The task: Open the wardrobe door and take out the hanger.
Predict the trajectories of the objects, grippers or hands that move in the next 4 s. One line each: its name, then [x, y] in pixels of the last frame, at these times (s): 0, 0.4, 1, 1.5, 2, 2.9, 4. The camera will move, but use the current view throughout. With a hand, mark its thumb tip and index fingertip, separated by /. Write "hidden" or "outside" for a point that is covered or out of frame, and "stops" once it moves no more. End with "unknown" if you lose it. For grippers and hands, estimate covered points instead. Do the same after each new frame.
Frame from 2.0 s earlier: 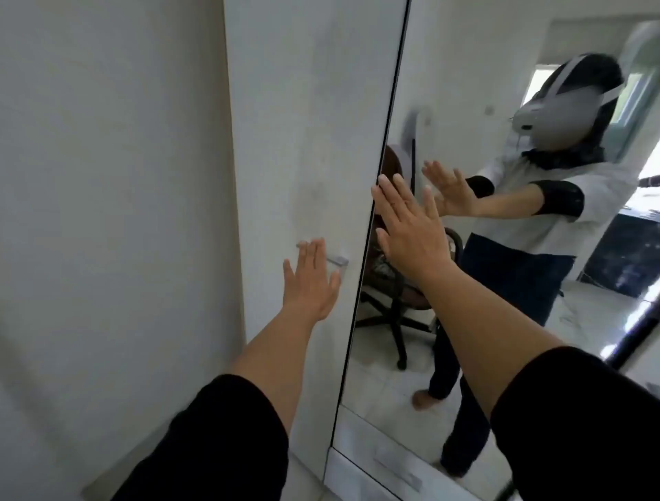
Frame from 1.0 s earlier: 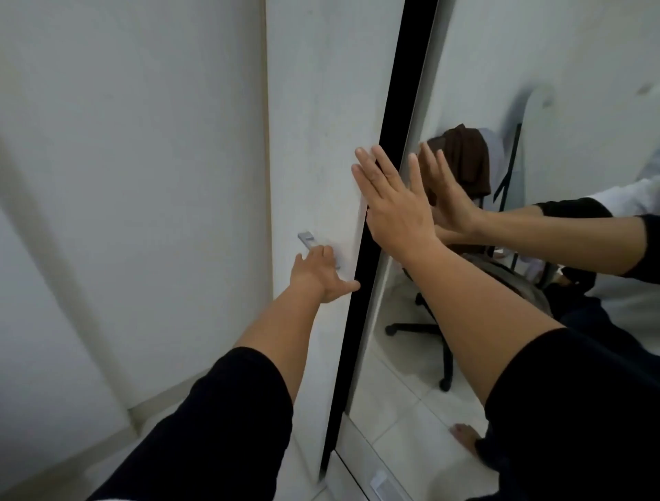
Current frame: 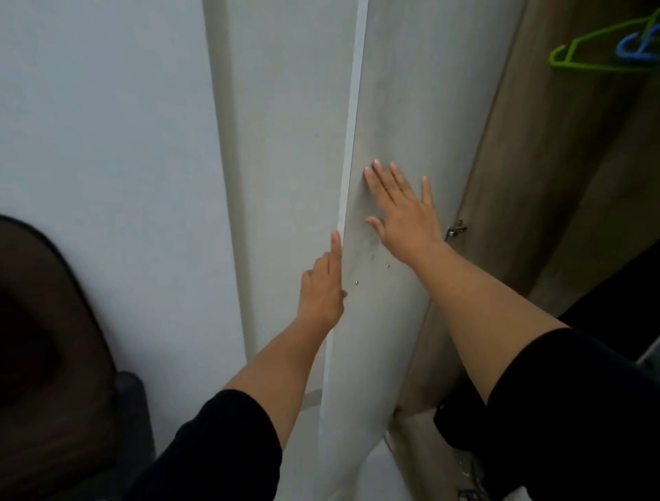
white wardrobe door: [397, 238] [380, 206] [385, 203] [343, 196] stops
green plastic hanger: [614, 50] [614, 50] [614, 50] [614, 50] [614, 50] [656, 35] [527, 2]
blue plastic hanger: [639, 43] [639, 43] [639, 43] [639, 43] [639, 43] outside outside
left hand: [343, 288]/[328, 230] [300, 245]/[291, 191] [310, 202]/[305, 159] [449, 101]/[450, 76] [642, 11]/outside [610, 53]/[603, 63] [468, 34]/[475, 43]
right hand: [370, 210]/[374, 162] [353, 182]/[330, 147] [371, 158]/[360, 128] [528, 75]/[541, 38] outside outside outside

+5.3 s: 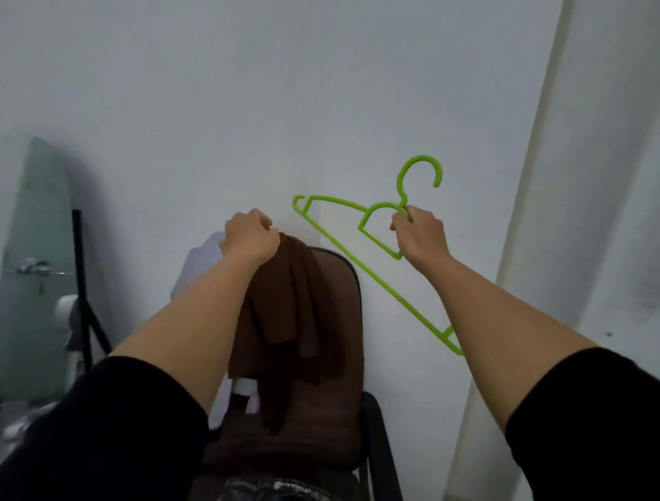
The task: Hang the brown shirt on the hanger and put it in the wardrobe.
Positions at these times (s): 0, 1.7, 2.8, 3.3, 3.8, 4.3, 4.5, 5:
green plastic hanger: [382, 248] [361, 225] [401, 224] [370, 259] [602, 450] [493, 232] [505, 214] [561, 298]
brown shirt: [284, 305] [271, 269] [304, 436] outside outside outside outside outside
left hand: [272, 226]/[267, 223] [255, 177]/[262, 170] [237, 230]/[257, 245] [398, 323]/[384, 324] [360, 193]/[332, 216] [314, 300]/[331, 295] [307, 267]/[338, 259] [352, 126]/[364, 153]
right hand: [401, 215]/[393, 229] [370, 206]/[364, 216] [406, 242]/[414, 249] [357, 248]/[374, 273] [468, 378]/[488, 411] [488, 262]/[497, 273] [492, 247]/[496, 264] [491, 285]/[501, 313]

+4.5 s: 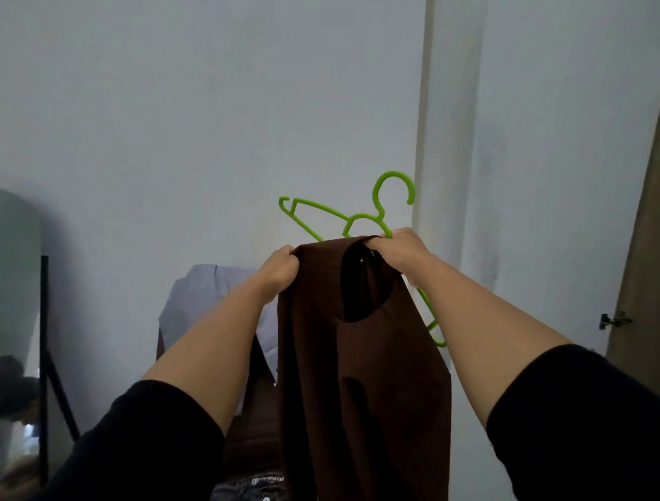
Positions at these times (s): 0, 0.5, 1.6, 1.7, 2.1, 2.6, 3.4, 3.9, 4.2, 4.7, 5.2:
green plastic hanger: [363, 229] [389, 260] [396, 277] [400, 275] [405, 274] [369, 270] [386, 273] [373, 266] [349, 246] [329, 244] [343, 255]
brown shirt: [363, 377] [331, 361] [340, 365] [324, 367] [276, 381] [315, 373] [343, 365] [331, 360] [318, 358] [309, 364] [320, 371]
left hand: [290, 263]/[304, 260] [310, 199]/[315, 210] [305, 245]/[307, 255] [297, 241]/[297, 251] [276, 243]/[276, 252] [324, 233]/[320, 244] [390, 230]/[365, 241] [380, 222]/[345, 224] [347, 207]/[324, 218] [320, 210]/[301, 223] [339, 221]/[321, 232]
right hand: [366, 244]/[369, 251] [370, 261]/[378, 275] [385, 258]/[397, 278] [406, 238]/[410, 275] [413, 230]/[423, 272] [374, 230]/[383, 271] [404, 236]/[388, 256] [406, 307]/[407, 307] [414, 315]/[418, 320] [414, 298]/[409, 295] [371, 257]/[372, 268]

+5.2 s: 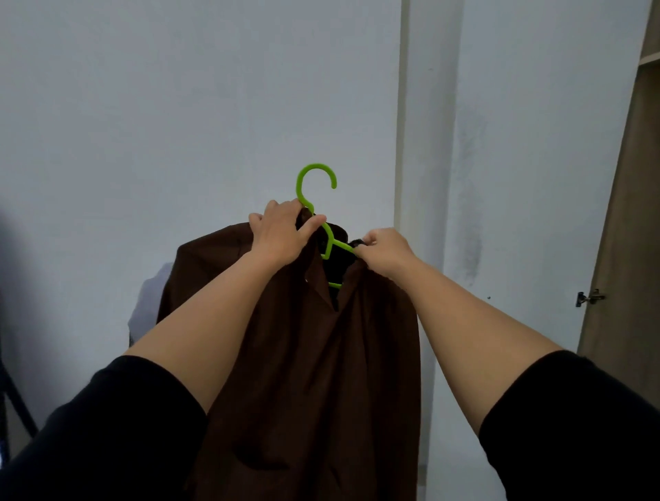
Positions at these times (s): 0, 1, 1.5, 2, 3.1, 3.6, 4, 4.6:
green plastic hanger: [327, 246] [462, 229] [547, 203] [574, 188] outside outside outside outside
brown shirt: [307, 372] [446, 369] [521, 327] [551, 303] outside outside outside outside
left hand: [321, 210]/[302, 222] [409, 217]/[395, 232] [516, 189]/[494, 201] [535, 181]/[520, 188] [656, 146]/[651, 150] outside outside outside
right hand: [357, 247]/[359, 258] [499, 234]/[515, 225] [606, 207]/[606, 203] [630, 188]/[630, 186] outside outside outside outside

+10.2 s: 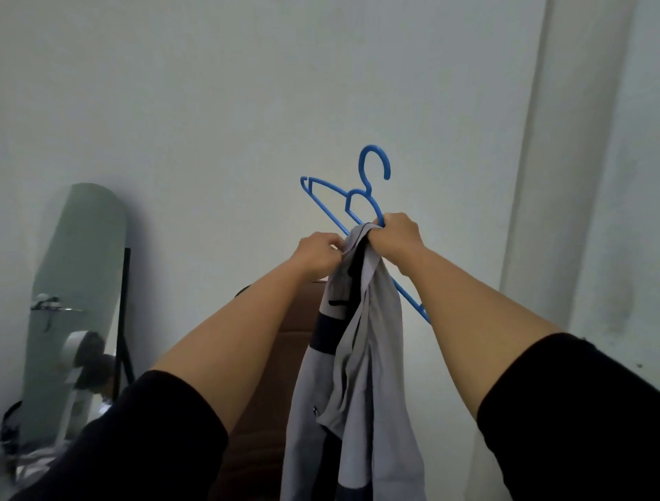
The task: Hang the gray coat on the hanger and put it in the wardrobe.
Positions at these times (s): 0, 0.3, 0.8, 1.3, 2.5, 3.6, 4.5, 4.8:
blue plastic hanger: [363, 219] [370, 242] [379, 276] [378, 291] [369, 289] [359, 283] [350, 293] [347, 274]
gray coat with dark stripe: [353, 372] [352, 381] [301, 401] [281, 412] [314, 380] [305, 382] [312, 383] [310, 367]
left hand: [335, 250]/[345, 251] [362, 245]/[365, 261] [298, 248]/[288, 270] [261, 254]/[254, 267] [353, 215]/[353, 242] [360, 243]/[346, 250] [347, 251]/[334, 251] [326, 233]/[323, 231]
right hand: [375, 228]/[369, 232] [383, 250]/[378, 258] [394, 254]/[386, 279] [394, 272]/[390, 298] [379, 267]/[375, 290] [374, 295]/[367, 302] [404, 333]/[408, 337] [411, 285]/[408, 277]

